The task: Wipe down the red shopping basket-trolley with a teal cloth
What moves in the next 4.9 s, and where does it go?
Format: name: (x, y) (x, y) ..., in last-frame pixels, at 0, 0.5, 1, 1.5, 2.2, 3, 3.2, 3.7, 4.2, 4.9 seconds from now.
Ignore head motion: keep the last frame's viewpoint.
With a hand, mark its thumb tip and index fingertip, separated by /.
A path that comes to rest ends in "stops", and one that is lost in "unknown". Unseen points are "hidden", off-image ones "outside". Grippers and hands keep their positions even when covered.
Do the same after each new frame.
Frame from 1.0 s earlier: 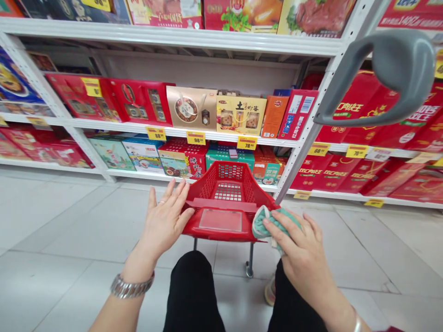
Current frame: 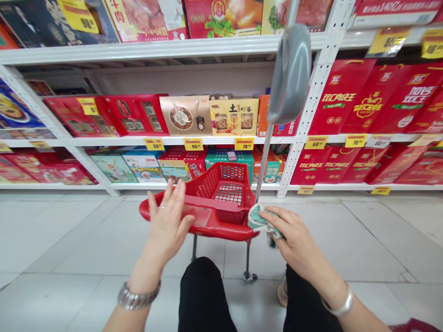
red shopping basket-trolley: (218, 198) (219, 185) (214, 191) (209, 202) (226, 210) (229, 213) (226, 211) (225, 203) (215, 211) (224, 201)
teal cloth: (262, 219) (242, 220) (240, 182) (225, 201) (237, 208) (251, 214) (268, 206) (205, 227) (247, 204) (220, 218)
left hand: (192, 212)/(184, 183) (242, 243)/(222, 195) (247, 252)/(227, 202) (194, 228)/(196, 204) (205, 232)/(181, 197) (192, 240)/(176, 202) (194, 238)/(178, 202) (192, 242)/(174, 207) (185, 254)/(170, 233) (223, 230)/(210, 202)
right hand: (278, 228)/(257, 213) (258, 231)/(236, 220) (243, 188)/(236, 182) (226, 203)/(220, 200) (242, 212)/(233, 203) (261, 223)/(246, 212) (278, 214)/(265, 203) (218, 235)/(199, 222) (254, 207)/(244, 200) (230, 225)/(216, 213)

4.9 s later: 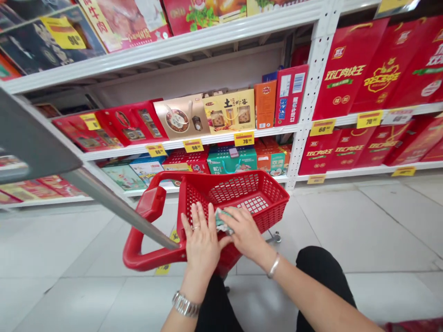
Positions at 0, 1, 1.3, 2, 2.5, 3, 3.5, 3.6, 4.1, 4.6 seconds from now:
red shopping basket-trolley: (225, 203) (218, 201) (218, 209) (224, 208) (222, 210) (222, 214) (216, 208) (214, 208) (213, 209) (208, 205)
teal cloth: (223, 220) (226, 219) (262, 201) (264, 220) (223, 233) (270, 245) (249, 252) (247, 257) (272, 211) (262, 213)
left hand: (227, 232)/(210, 205) (224, 237)/(212, 205) (224, 235)/(209, 205) (208, 211)/(198, 195) (200, 212)/(197, 195) (203, 209)/(198, 192) (233, 222)/(224, 206) (230, 223)/(222, 206) (227, 223)/(219, 205) (227, 225)/(218, 207)
right hand: (233, 227)/(218, 216) (236, 231)/(218, 218) (271, 206)/(259, 198) (277, 225)/(263, 214) (236, 238)/(220, 226) (283, 250)/(265, 237) (268, 260)/(245, 248) (265, 263)/(240, 257) (285, 220)/(268, 209) (276, 218)/(258, 213)

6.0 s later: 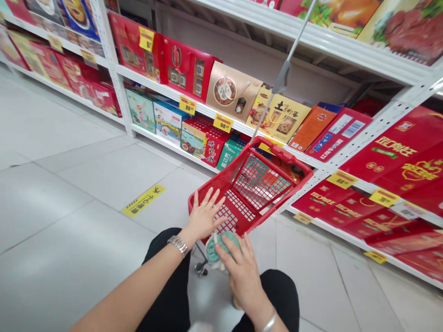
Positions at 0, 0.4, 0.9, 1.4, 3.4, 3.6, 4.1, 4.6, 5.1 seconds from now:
red shopping basket-trolley: (242, 196) (253, 202) (258, 204) (254, 197) (233, 193) (229, 189) (217, 187) stops
teal cloth: (220, 248) (271, 218) (224, 226) (249, 215) (292, 201) (276, 211) (290, 210) (282, 217) (255, 215)
left hand: (225, 217)/(224, 199) (223, 207)/(224, 191) (220, 194)/(218, 181) (220, 200)/(219, 188) (198, 174)/(195, 164) (221, 186)/(221, 173) (231, 197)/(231, 185) (229, 197)/(229, 188) (227, 200)/(229, 190)
right hand: (236, 263)/(215, 247) (282, 231)/(269, 214) (230, 239)/(218, 223) (255, 227)/(245, 212) (300, 213)/(285, 201) (288, 228)/(270, 209) (303, 226)/(285, 205) (297, 230)/(279, 213) (264, 228)/(250, 211)

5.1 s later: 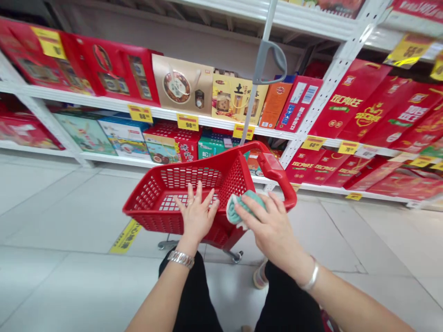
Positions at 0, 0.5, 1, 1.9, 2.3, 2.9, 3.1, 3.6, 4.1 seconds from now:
red shopping basket-trolley: (194, 196) (192, 201) (191, 193) (190, 196) (201, 199) (234, 186) (241, 182) (243, 192) (247, 188)
teal cloth: (242, 208) (270, 204) (259, 212) (240, 219) (235, 250) (241, 219) (241, 218) (308, 200) (228, 227)
left hand: (213, 202)/(212, 191) (208, 204)/(208, 193) (196, 202)/(201, 194) (169, 201)/(179, 190) (173, 201)/(182, 188) (212, 247)/(207, 185) (243, 241)/(220, 183) (228, 217)/(215, 178) (216, 241)/(208, 187)
right hand: (254, 217)/(236, 207) (290, 213)/(268, 200) (282, 213)/(256, 204) (260, 223)/(234, 219) (255, 260)/(228, 253) (255, 238)/(234, 221) (254, 233)/(232, 218) (327, 214)/(309, 194) (239, 243)/(219, 223)

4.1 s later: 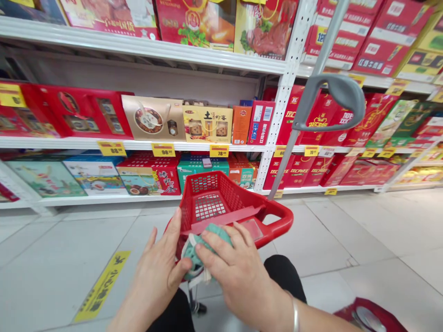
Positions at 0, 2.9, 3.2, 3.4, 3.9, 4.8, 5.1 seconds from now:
red shopping basket-trolley: (218, 207) (176, 224) (179, 224) (187, 221) (189, 217) (182, 233) (181, 230)
teal cloth: (203, 251) (231, 230) (243, 237) (256, 226) (222, 276) (228, 219) (214, 221)
right hand: (216, 265)/(193, 249) (247, 233)/(227, 236) (261, 237)/(238, 239) (261, 229)/(245, 223) (241, 277)/(216, 275) (240, 224)/(226, 216) (228, 228)/(211, 214)

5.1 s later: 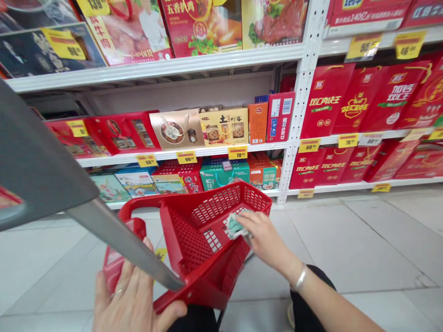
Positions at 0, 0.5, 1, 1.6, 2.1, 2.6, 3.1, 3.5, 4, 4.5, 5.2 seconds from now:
red shopping basket-trolley: (204, 235) (210, 235) (211, 232) (217, 226) (210, 230) (211, 226) (203, 222) (198, 227) (202, 221) (201, 222) (197, 226)
teal cloth: (237, 226) (245, 217) (250, 222) (181, 247) (254, 231) (257, 232) (208, 240) (257, 225) (257, 235) (221, 272) (225, 297)
left hand: (183, 301)/(155, 247) (181, 278)/(157, 236) (163, 240)/(142, 215) (168, 257)/(153, 211) (142, 256)/(104, 240) (206, 229)/(194, 207) (198, 229)/(192, 206) (195, 229)/(185, 206) (187, 221)/(182, 203) (210, 235)/(202, 218) (202, 245)/(193, 226)
right hand: (252, 233)/(233, 219) (253, 217)/(241, 215) (255, 221)/(244, 218) (192, 252)/(176, 238) (259, 231)/(249, 225) (265, 234)/(253, 225) (220, 244)/(206, 231) (262, 229)/(252, 221) (265, 239)/(254, 234) (239, 283)/(216, 265) (246, 299)/(222, 289)

